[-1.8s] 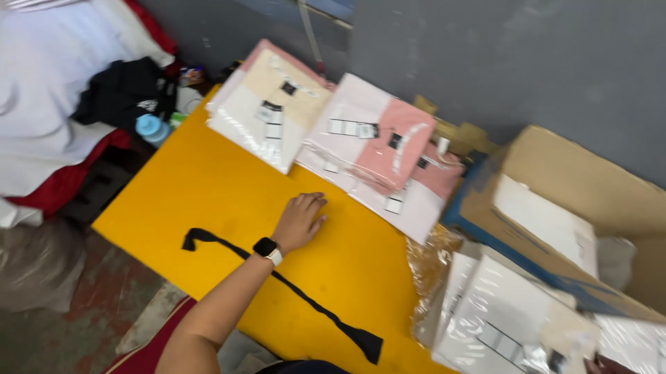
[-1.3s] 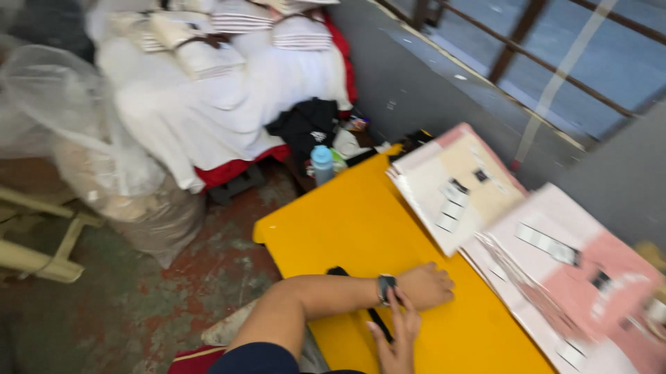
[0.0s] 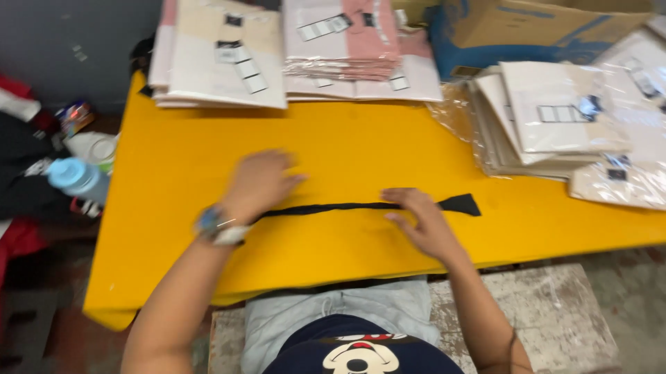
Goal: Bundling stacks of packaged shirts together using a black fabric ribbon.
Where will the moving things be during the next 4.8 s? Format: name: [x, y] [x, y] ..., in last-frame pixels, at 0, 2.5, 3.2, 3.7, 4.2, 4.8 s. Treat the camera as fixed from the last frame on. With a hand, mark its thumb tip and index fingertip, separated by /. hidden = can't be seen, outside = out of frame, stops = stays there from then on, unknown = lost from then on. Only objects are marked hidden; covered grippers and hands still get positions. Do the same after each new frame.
bagged cream and white shirt: [630, 156] [646, 165] [394, 216] [345, 211] [340, 204] [340, 204]
left hand: [303, 176]/[289, 166] [301, 201]/[300, 190] [348, 210]/[337, 161] [315, 187]/[291, 161] [343, 197]/[332, 166] [340, 200]/[331, 168]
right hand: [390, 218]/[383, 199] [649, 184]/outside [446, 168]/[425, 138] [368, 170]/[362, 148] [348, 199]/[344, 172] [345, 200]/[343, 174]

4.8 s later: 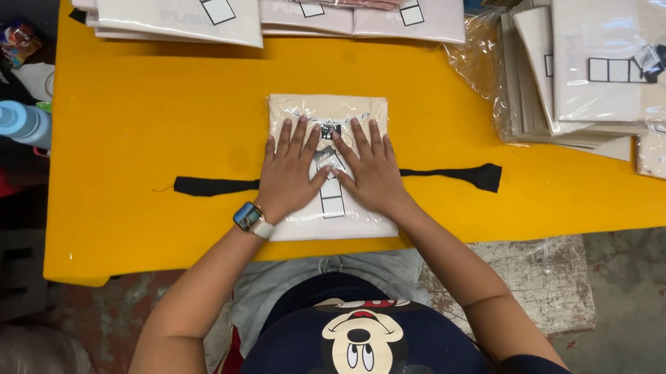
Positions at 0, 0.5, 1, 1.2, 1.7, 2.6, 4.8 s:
bagged cream and white shirt: outside outside outside outside outside [369, 134] [353, 181]
left hand: [328, 168]/[319, 128] [320, 214]/[316, 168] [313, 210]/[309, 162] [302, 213]/[298, 164] [354, 218]/[362, 172] [325, 171]/[298, 115] [315, 169]/[310, 130]
right hand: [334, 168]/[334, 136] [596, 166]/[612, 155] outside outside outside [449, 122]/[455, 91] outside

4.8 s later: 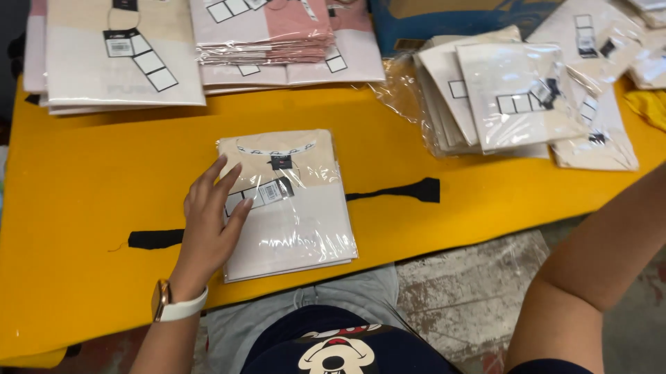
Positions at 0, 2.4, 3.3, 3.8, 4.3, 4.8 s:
bagged cream and white shirt: [595, 135] [619, 121] [297, 177] [269, 187] [275, 202] [275, 201]
left hand: [248, 198]/[240, 165] [220, 177]/[193, 138] [236, 188]/[217, 140] [203, 197]/[185, 165] [213, 209]/[196, 179] [202, 219]/[178, 193]
right hand: outside/[662, 27] [640, 135]/outside [325, 86]/[318, 49] [331, 194]/[330, 161] [332, 202]/[334, 175] [348, 204]/[353, 177]

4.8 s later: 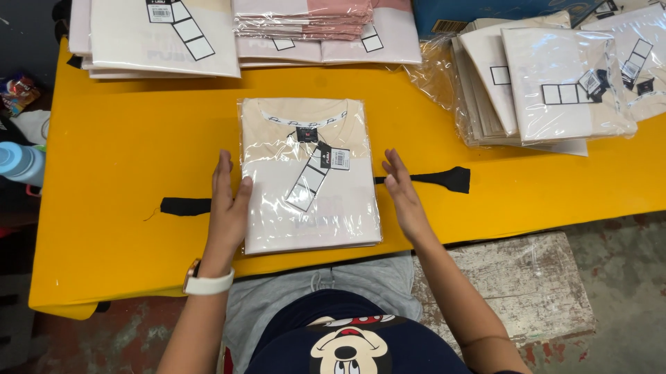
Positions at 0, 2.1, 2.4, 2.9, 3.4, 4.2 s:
bagged cream and white shirt: [637, 62] outside [545, 194] [319, 164] [312, 170] [307, 172]
left hand: [245, 179]/[223, 153] [221, 185]/[211, 159] [380, 273]/[367, 196] [268, 181]/[244, 149] [258, 180]/[231, 151] [250, 195]/[236, 166]
right hand: [389, 174]/[393, 151] outside outside [361, 91]/[378, 79] [394, 132]/[391, 119] [363, 165]/[370, 139]

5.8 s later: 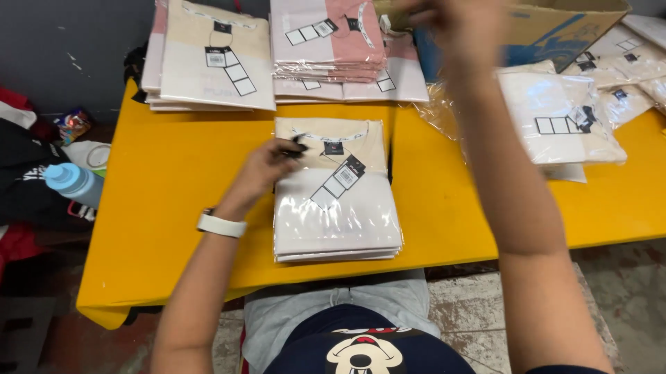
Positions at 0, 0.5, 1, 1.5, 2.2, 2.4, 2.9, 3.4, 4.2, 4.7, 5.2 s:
black fabric ribbon: [295, 151] [327, 173] [323, 165] [314, 170] [305, 173] [309, 159] [340, 185] [333, 180] [332, 201] [323, 197] [300, 205]
bagged cream and white shirt: [335, 187] [335, 187] [335, 187] [335, 187] [327, 187] [313, 182] [327, 181] [330, 180] [328, 195] [321, 192] [298, 198]
left hand: [298, 165]/[298, 150] [297, 147]/[315, 154] [293, 146]/[308, 139] [292, 163]/[298, 168] [235, 166]/[246, 181] [237, 128]/[252, 147] [296, 121]/[303, 151] [290, 126]/[299, 154] [264, 162]/[277, 188] [256, 162]/[270, 185] [211, 157]/[219, 189]
right hand: outside [302, 138]/[285, 138] [339, 137]/[341, 124] [312, 158]/[290, 155] [384, 146]/[381, 158] [411, 115]/[410, 133] [398, 214]/[412, 183] [392, 125]/[355, 142] [370, 171]/[389, 175] [358, 172]/[358, 204] [344, 172]/[353, 203]

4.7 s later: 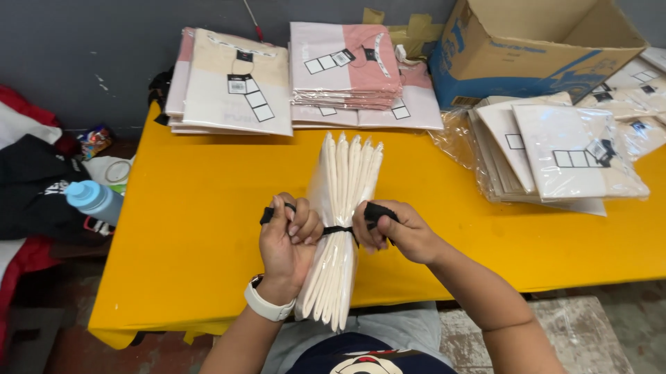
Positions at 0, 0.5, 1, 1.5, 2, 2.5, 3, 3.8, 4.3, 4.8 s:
black fabric ribbon: [338, 230] [310, 237] [329, 231] [351, 217] [351, 237] [321, 216] [315, 226] [326, 229] [319, 222] [298, 221]
bagged cream and white shirt: [338, 229] [314, 236] [326, 234] [329, 237] [323, 243] [307, 238] [306, 240] [312, 224] [313, 222] [298, 218]
left hand: [274, 195]/[286, 219] [231, 194]/[238, 226] [348, 145]/[330, 131] [330, 213]/[330, 211] [338, 230]/[335, 240] [312, 214]/[309, 210] [309, 229]/[311, 229] [322, 235]/[317, 239] [293, 217]/[285, 214] [249, 195]/[250, 206]
right hand: [379, 214]/[377, 244] [364, 211]/[371, 242] [361, 212]/[365, 242] [365, 216]/[365, 243] [345, 185]/[361, 177] [333, 105]/[360, 88] [298, 280]/[309, 280] [324, 216]/[308, 208] [338, 214]/[339, 219] [329, 200]/[338, 200]

